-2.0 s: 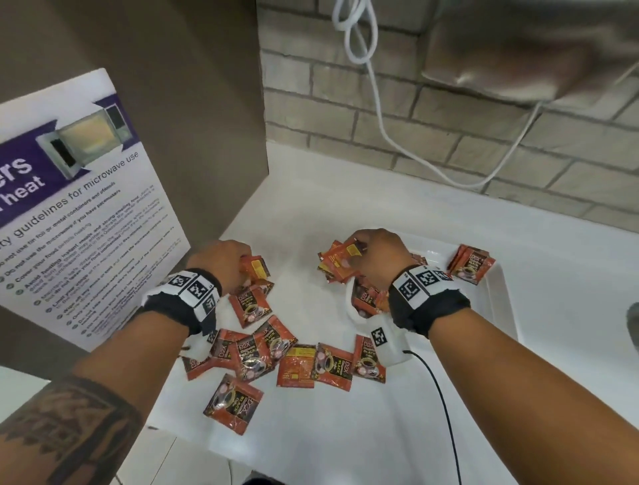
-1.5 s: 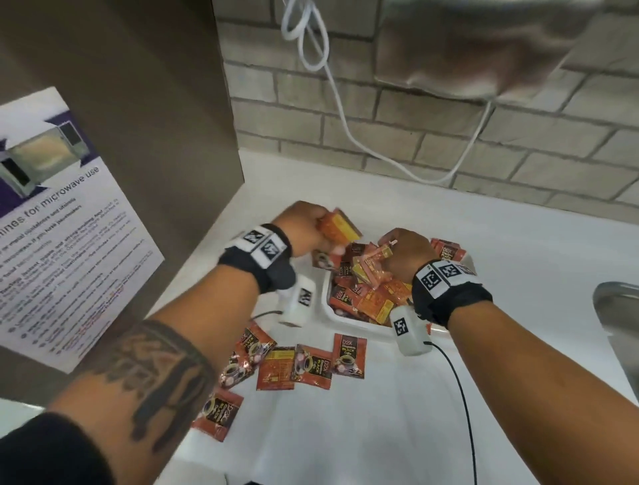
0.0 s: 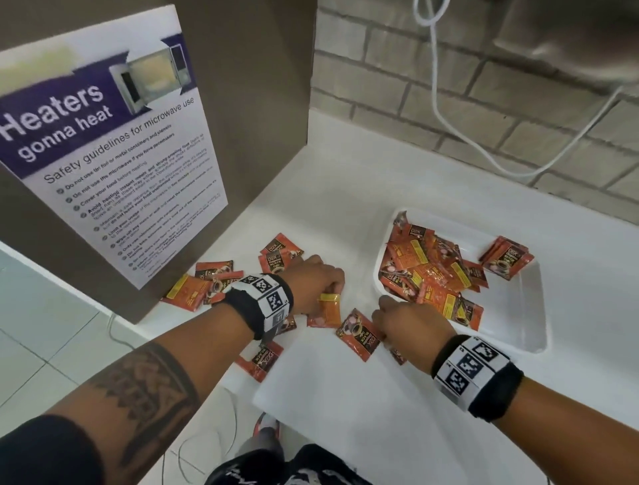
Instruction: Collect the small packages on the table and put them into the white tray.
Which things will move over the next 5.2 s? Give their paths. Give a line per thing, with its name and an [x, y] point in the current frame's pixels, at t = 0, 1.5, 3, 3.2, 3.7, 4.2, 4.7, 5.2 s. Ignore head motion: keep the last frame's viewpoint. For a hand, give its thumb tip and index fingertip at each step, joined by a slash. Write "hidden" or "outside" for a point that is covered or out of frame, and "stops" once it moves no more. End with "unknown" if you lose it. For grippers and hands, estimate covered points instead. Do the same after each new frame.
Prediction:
red coffee packet: [359, 334] [284, 307] hidden hidden hidden hidden hidden hidden
red coffee packet: [395, 351] [298, 317] hidden hidden hidden hidden hidden hidden
orange packet with yellow label: [324, 310] [283, 246] hidden hidden hidden hidden hidden hidden
red coffee packet: hidden hidden hidden hidden [273, 293] [291, 273] [276, 289] [279, 301]
red coffee packet: [224, 286] [224, 286] [224, 286] [224, 286] [224, 286] [224, 286] [269, 299] [266, 304]
red coffee packet: [213, 270] [213, 270] [213, 270] [213, 270] [231, 278] [256, 259] [252, 217] [198, 301]
orange packet with yellow label: [187, 292] [187, 292] [187, 292] [187, 292] [187, 292] [187, 292] [187, 292] [180, 331]
left hand: [322, 318]/[336, 295] [277, 263]/[273, 232] [421, 252]/[422, 224] [410, 237]/[405, 210] [233, 294]/[228, 258] [255, 290]/[251, 253] [261, 237]/[246, 214] [199, 309]/[183, 289]
right hand: [395, 327]/[385, 322] [291, 319]/[287, 277] [457, 261]/[477, 244] [453, 252]/[474, 229] [271, 297]/[277, 265] [289, 286]/[296, 272] [275, 302]/[276, 269] [282, 312]/[281, 288]

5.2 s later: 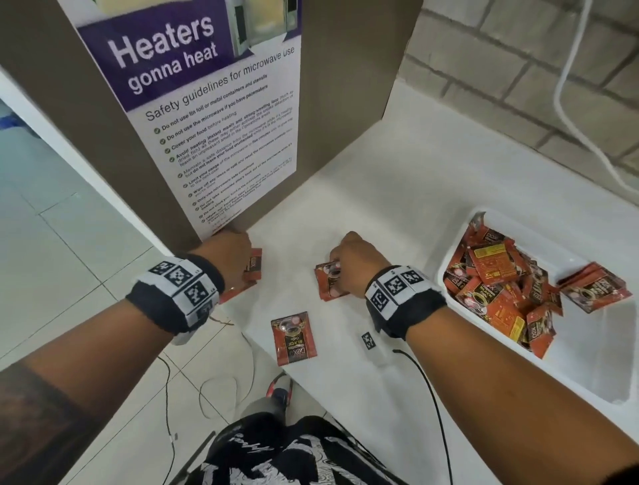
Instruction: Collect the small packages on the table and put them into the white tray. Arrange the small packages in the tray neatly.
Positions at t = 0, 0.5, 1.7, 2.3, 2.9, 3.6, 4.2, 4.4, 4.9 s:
white plastic tray: [539, 308] [539, 308] [539, 308] [539, 308] [531, 296] [470, 276] stops
red coffee packet: [294, 337] [284, 363] [350, 299] hidden hidden hidden hidden hidden hidden
red coffee packet: [329, 280] [290, 342] [363, 278] hidden hidden hidden hidden hidden hidden
red coffee packet: [330, 285] [296, 346] [390, 278] hidden hidden hidden hidden hidden hidden
red coffee packet: [252, 263] [300, 243] [354, 210] [543, 268] hidden hidden hidden hidden hidden
orange packet with yellow label: [234, 289] [278, 261] [330, 228] hidden hidden hidden hidden hidden hidden
left hand: [253, 272]/[240, 248] [291, 254]/[298, 225] [339, 229]/[342, 210] [514, 267]/[521, 232] [504, 235]/[486, 220] [433, 206]/[435, 193] [451, 225]/[456, 201] [453, 223]/[455, 201] [461, 244]/[455, 208]
right hand: [331, 292]/[333, 267] [311, 373]/[292, 349] [366, 310]/[365, 292] [540, 303]/[553, 293] [596, 350]/[636, 341] [540, 336]/[580, 318] [475, 282]/[507, 280] [497, 272]/[505, 269] [511, 260]/[515, 260]

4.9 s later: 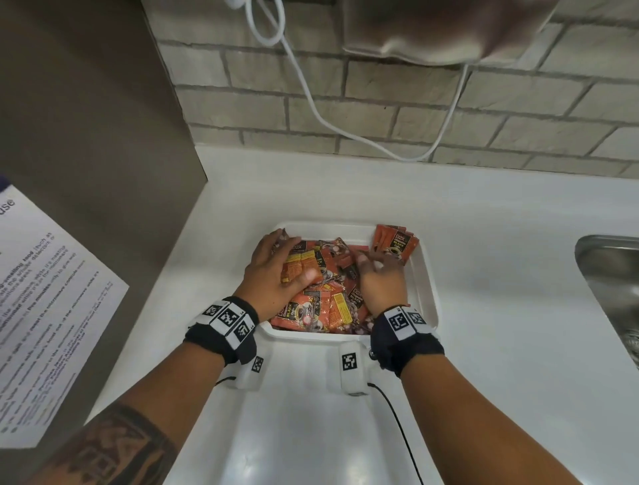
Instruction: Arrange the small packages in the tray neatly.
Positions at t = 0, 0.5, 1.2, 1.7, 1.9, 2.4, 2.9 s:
left hand: [313, 271]/[298, 237] [322, 289]/[310, 243] [323, 280]/[309, 240] [325, 301]/[307, 238] [328, 293]/[309, 235] [361, 248]/[352, 255] [393, 290]/[388, 280]
right hand: [363, 255]/[369, 250] [322, 257]/[316, 247] [383, 277]/[380, 273] [355, 272]/[350, 266] [385, 263]/[379, 250] [415, 242]/[410, 239] [411, 234]/[403, 219]

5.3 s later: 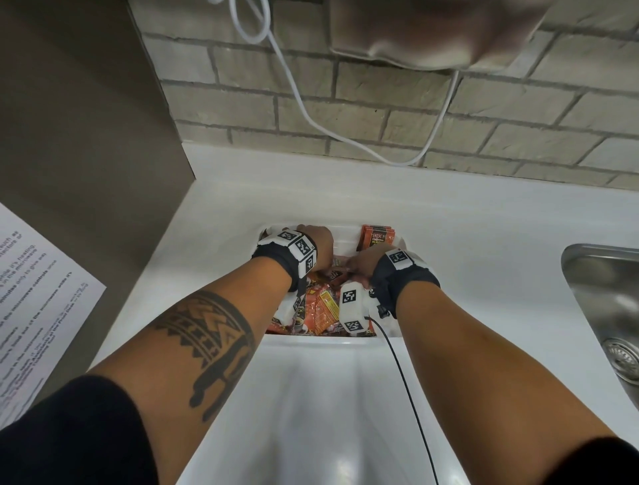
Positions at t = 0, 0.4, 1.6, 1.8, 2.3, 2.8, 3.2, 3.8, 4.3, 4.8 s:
bunch of red coffee packets: hidden [340, 254] [321, 225] [322, 227] [311, 225] [325, 233] [336, 236] [320, 220] [334, 221] [335, 222]
bunch of orange packets: [321, 307] [321, 307] [321, 304] [326, 300] [358, 281] [357, 225] [334, 226] hidden hidden hidden

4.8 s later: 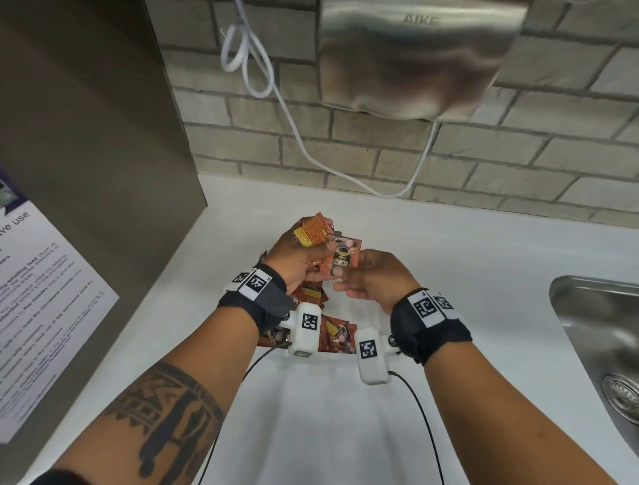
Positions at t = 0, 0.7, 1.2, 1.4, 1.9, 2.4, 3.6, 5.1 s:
bunch of red coffee packets: [324, 245] [336, 246] [326, 252] [328, 258] [319, 254] [326, 247] [331, 246] [321, 243]
left hand: [335, 244]/[332, 228] [350, 255]/[348, 236] [340, 265]/[336, 239] [343, 271]/[339, 244] [326, 260]/[328, 246] [332, 249]/[327, 227] [338, 238]/[335, 233] [329, 243]/[323, 228]
right hand: [332, 269]/[340, 267] [346, 236]/[354, 240] [375, 236]/[374, 227] [357, 236]/[353, 218] [368, 246]/[361, 241] [378, 244]/[381, 225] [351, 243]/[349, 237] [353, 245]/[347, 230]

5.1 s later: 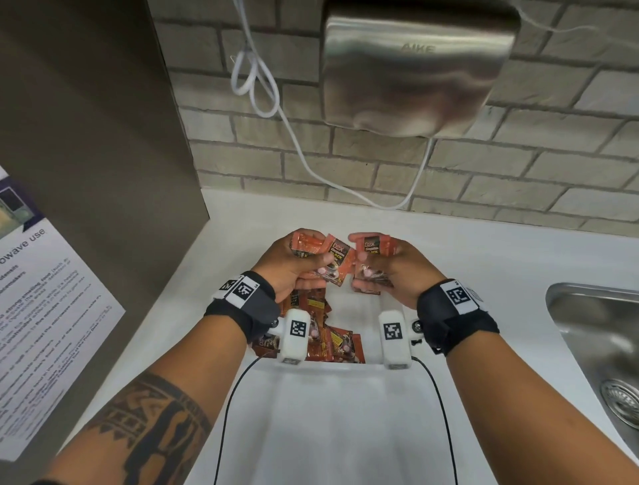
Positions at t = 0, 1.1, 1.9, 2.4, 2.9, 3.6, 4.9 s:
bunch of red coffee packets: [326, 255] [341, 262] [329, 262] [327, 257] [322, 247] [364, 272] [348, 279]
left hand: [333, 255]/[327, 240] [338, 262]/[343, 248] [333, 272]/[340, 246] [337, 279]/[335, 258] [331, 251]/[323, 243] [365, 282]/[372, 225] [344, 295]/[368, 261]
right hand: [356, 256]/[350, 242] [341, 268]/[345, 249] [358, 263]/[352, 247] [344, 277]/[342, 254] [357, 299]/[342, 284] [349, 252]/[338, 251] [338, 267]/[333, 268]

